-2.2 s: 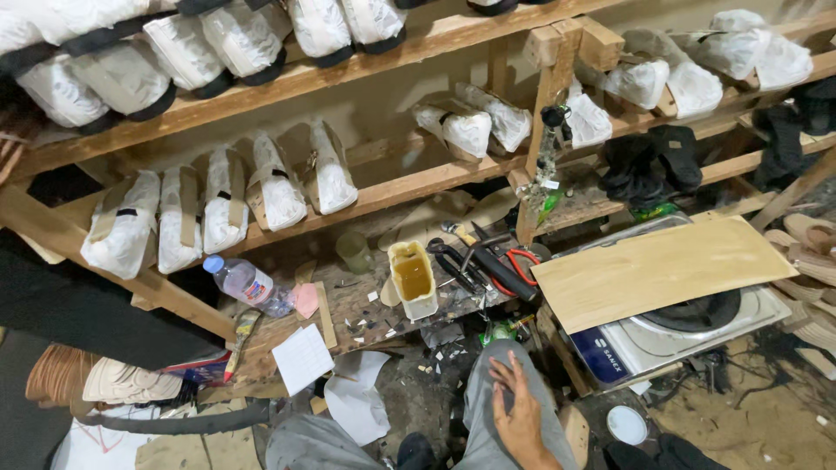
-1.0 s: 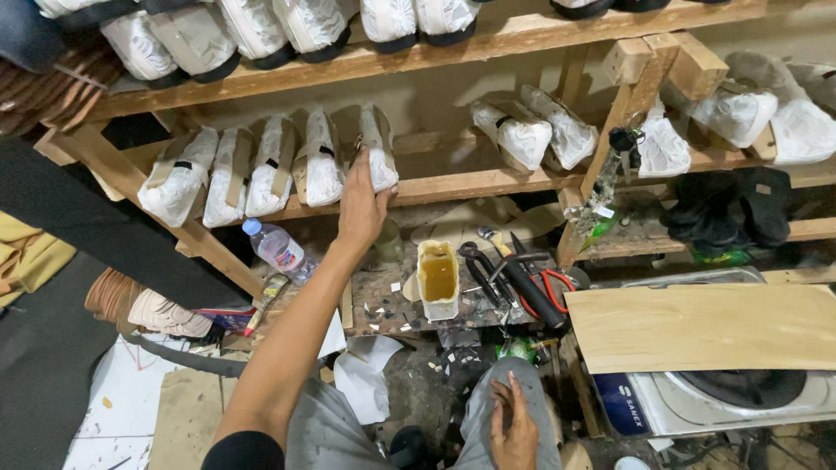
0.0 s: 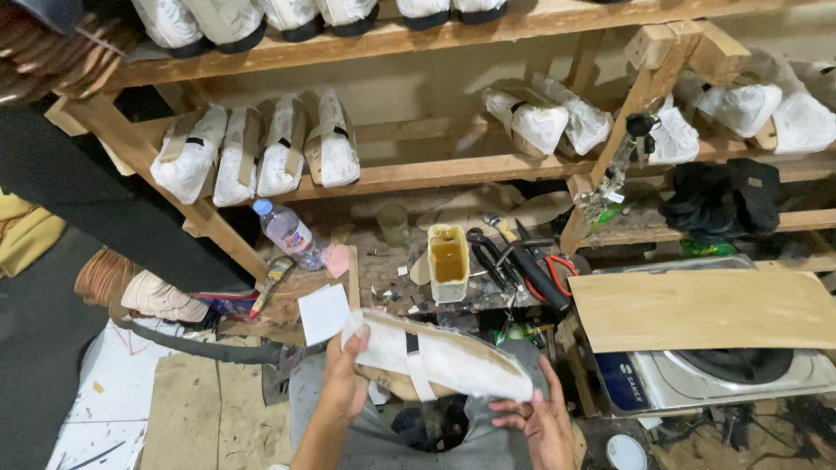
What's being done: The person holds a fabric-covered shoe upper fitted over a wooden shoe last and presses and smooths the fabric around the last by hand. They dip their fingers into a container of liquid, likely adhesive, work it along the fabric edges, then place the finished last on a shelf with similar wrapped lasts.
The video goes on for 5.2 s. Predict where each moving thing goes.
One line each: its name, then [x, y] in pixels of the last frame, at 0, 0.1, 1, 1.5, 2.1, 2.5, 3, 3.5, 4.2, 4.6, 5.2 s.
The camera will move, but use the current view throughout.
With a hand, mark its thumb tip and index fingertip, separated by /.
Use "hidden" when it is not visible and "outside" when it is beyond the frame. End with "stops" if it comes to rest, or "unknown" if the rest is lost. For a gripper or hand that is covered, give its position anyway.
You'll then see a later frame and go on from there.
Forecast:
white lace-covered shoe last: [438, 359] [439, 399] [438, 443] [410, 424] [409, 424] [405, 427] [409, 415] [341, 419] [321, 433] [327, 434] [327, 423]
left hand: [359, 330]/[375, 312] [370, 359]/[388, 335] [370, 315]/[412, 338] [342, 319]/[362, 326] [342, 319]/[383, 337] [330, 323]/[364, 334] [366, 374]/[375, 352] [310, 449]/[301, 416] [329, 469]/[289, 428] outside/[293, 430] [335, 456]/[300, 415]
right hand: [537, 391]/[541, 357] [543, 403]/[521, 369] outside/[523, 410] outside/[491, 395] outside/[506, 395] outside/[486, 402] [483, 460]/[466, 387] [480, 281]/[483, 250] [457, 284]/[495, 212] [472, 262]/[486, 227] [484, 237]/[493, 250]

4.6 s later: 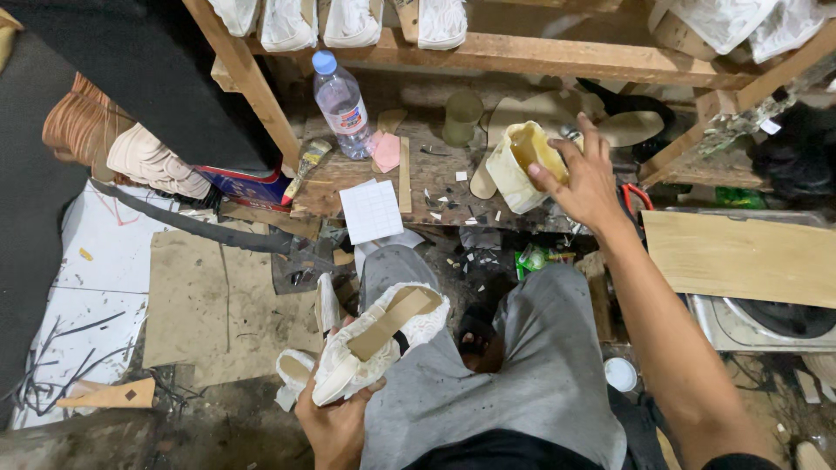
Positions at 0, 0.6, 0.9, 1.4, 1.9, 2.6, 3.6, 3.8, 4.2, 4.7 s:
white lace-covered shoe last: [380, 339] [386, 329] [450, 299] [483, 309] [483, 315] [480, 316] [479, 320] [479, 319] [466, 315] [425, 325]
left hand: [376, 374]/[335, 329] [384, 359]/[349, 317] [446, 340]/[432, 309] [481, 367]/[470, 351] [476, 376]/[473, 361] [476, 379]/[473, 365] [480, 382]/[472, 364] [482, 377]/[472, 361] [467, 361]/[457, 340] [418, 362]/[402, 334]
right hand: [531, 180]/[553, 143] [561, 154]/[560, 170] [598, 256]/[546, 242] [615, 404]/[505, 310] [590, 394]/[515, 316] [575, 426]/[512, 345] [587, 430]/[513, 377] [582, 418]/[513, 364] [622, 415]/[544, 369] [499, 168]/[514, 152]

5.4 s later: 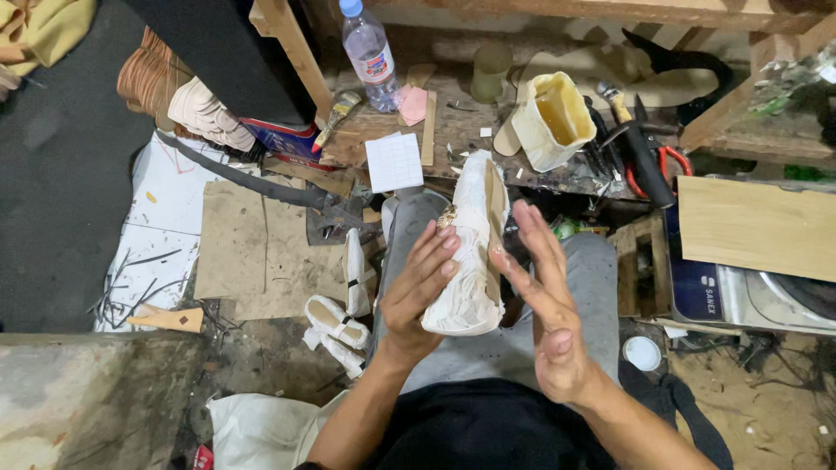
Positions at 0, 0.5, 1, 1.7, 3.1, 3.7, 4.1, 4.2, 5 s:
white lace-covered shoe last: [470, 245] [479, 258] [485, 260] [483, 265] [486, 304] [492, 323] [495, 328] [492, 328] [489, 335]
left hand: [470, 287]/[458, 260] [477, 299]/[466, 272] [484, 303]/[471, 272] [486, 308]/[471, 271] [490, 347]/[475, 271] [480, 345]/[471, 283] [450, 287]/[461, 250] [447, 283]/[458, 250] [447, 279]/[461, 247]
right hand: [558, 332]/[485, 259] [584, 333]/[508, 277] [591, 348]/[507, 290] [590, 342]/[501, 300] [575, 364]/[506, 299] [562, 366]/[500, 300] [536, 338]/[496, 260] [545, 332]/[499, 257] [508, 324]/[486, 255]

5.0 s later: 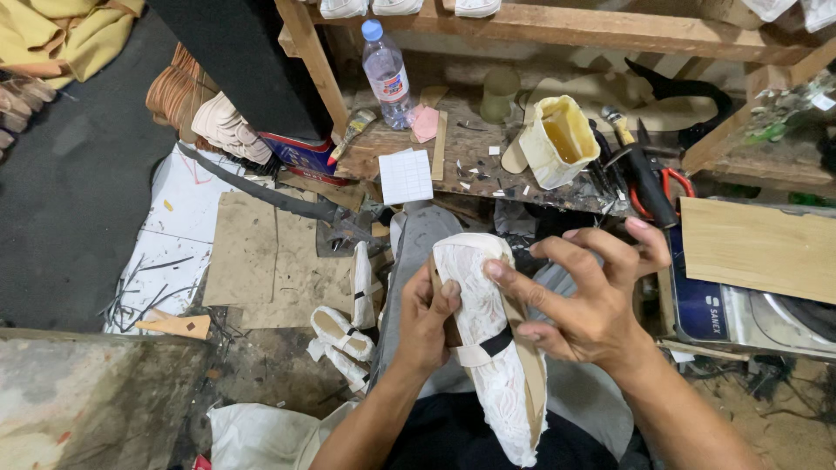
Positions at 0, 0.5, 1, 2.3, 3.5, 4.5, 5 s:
white lace-covered shoe last: [492, 343] [485, 338] [439, 327] [463, 331] [464, 340] stops
left hand: [454, 286]/[467, 257] [434, 264]/[457, 251] [405, 282]/[452, 267] [441, 274]/[444, 237] [441, 282]/[444, 243] [438, 278]/[447, 243] [445, 288]/[449, 247]
right hand: [512, 327]/[491, 261] [510, 301]/[498, 261] [542, 142]/[562, 142] [508, 304]/[494, 240] [499, 309]/[484, 254] [497, 342]/[483, 301] [509, 311]/[490, 272]

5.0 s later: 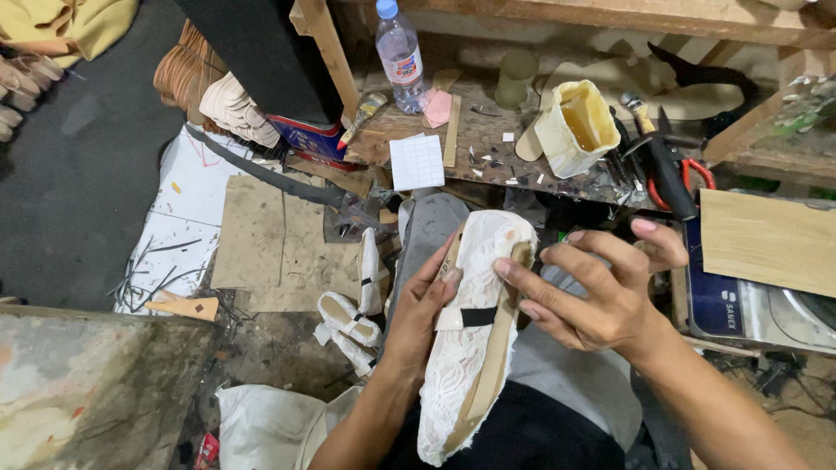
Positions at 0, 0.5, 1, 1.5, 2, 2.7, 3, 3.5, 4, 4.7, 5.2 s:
white lace-covered shoe last: [474, 332] [475, 332] [469, 327] [441, 305] [433, 308] [475, 289] [472, 293] [477, 302] [476, 305] [446, 292] [438, 290]
left hand: [456, 277]/[461, 236] [455, 279]/[456, 237] [449, 277]/[459, 232] [409, 262]/[456, 258] [398, 276]/[445, 265] [436, 257]/[454, 224] [432, 262]/[448, 225] [437, 266]/[454, 229] [440, 270]/[461, 231] [411, 267]/[457, 254] [405, 272]/[433, 245]
right hand: [523, 302]/[505, 262] [527, 291]/[514, 254] [524, 275]/[515, 232] [638, 123]/[620, 115] [571, 106]/[594, 97] [537, 306]/[493, 245] [520, 304]/[498, 247] [521, 301]/[508, 254] [514, 314]/[501, 280] [603, 105]/[613, 107] [603, 83]/[606, 117]

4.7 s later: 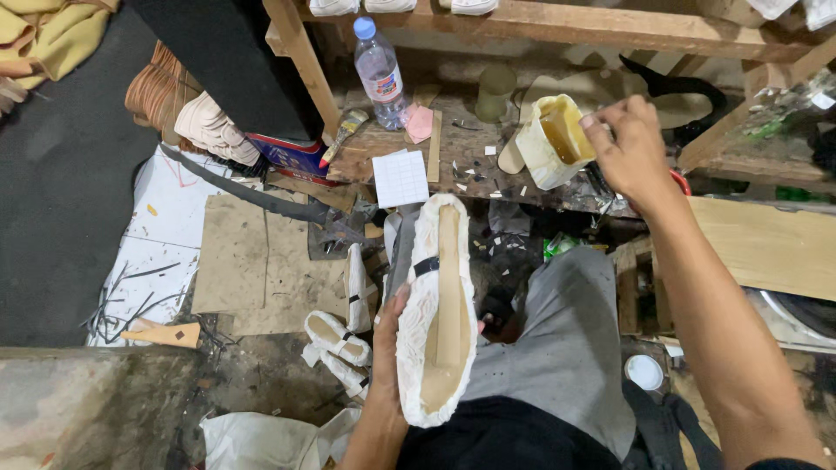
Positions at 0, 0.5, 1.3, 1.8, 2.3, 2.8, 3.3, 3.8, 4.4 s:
white lace-covered shoe last: [438, 309] [429, 308] [473, 296] [475, 300] [474, 297] [470, 291] stops
left hand: [401, 286]/[447, 271] [395, 291]/[422, 262] [437, 285]/[443, 239] [435, 289]/[443, 239] [433, 291]/[441, 235] [427, 289]/[433, 235] [425, 284]/[428, 234] stops
right hand: [581, 117]/[591, 119] [580, 96]/[584, 128] [549, 322]/[502, 261] [535, 343]/[501, 279] [523, 347]/[495, 286] [511, 374]/[488, 313] [508, 398]/[483, 340] [497, 398]/[477, 346] [503, 358]/[476, 322]

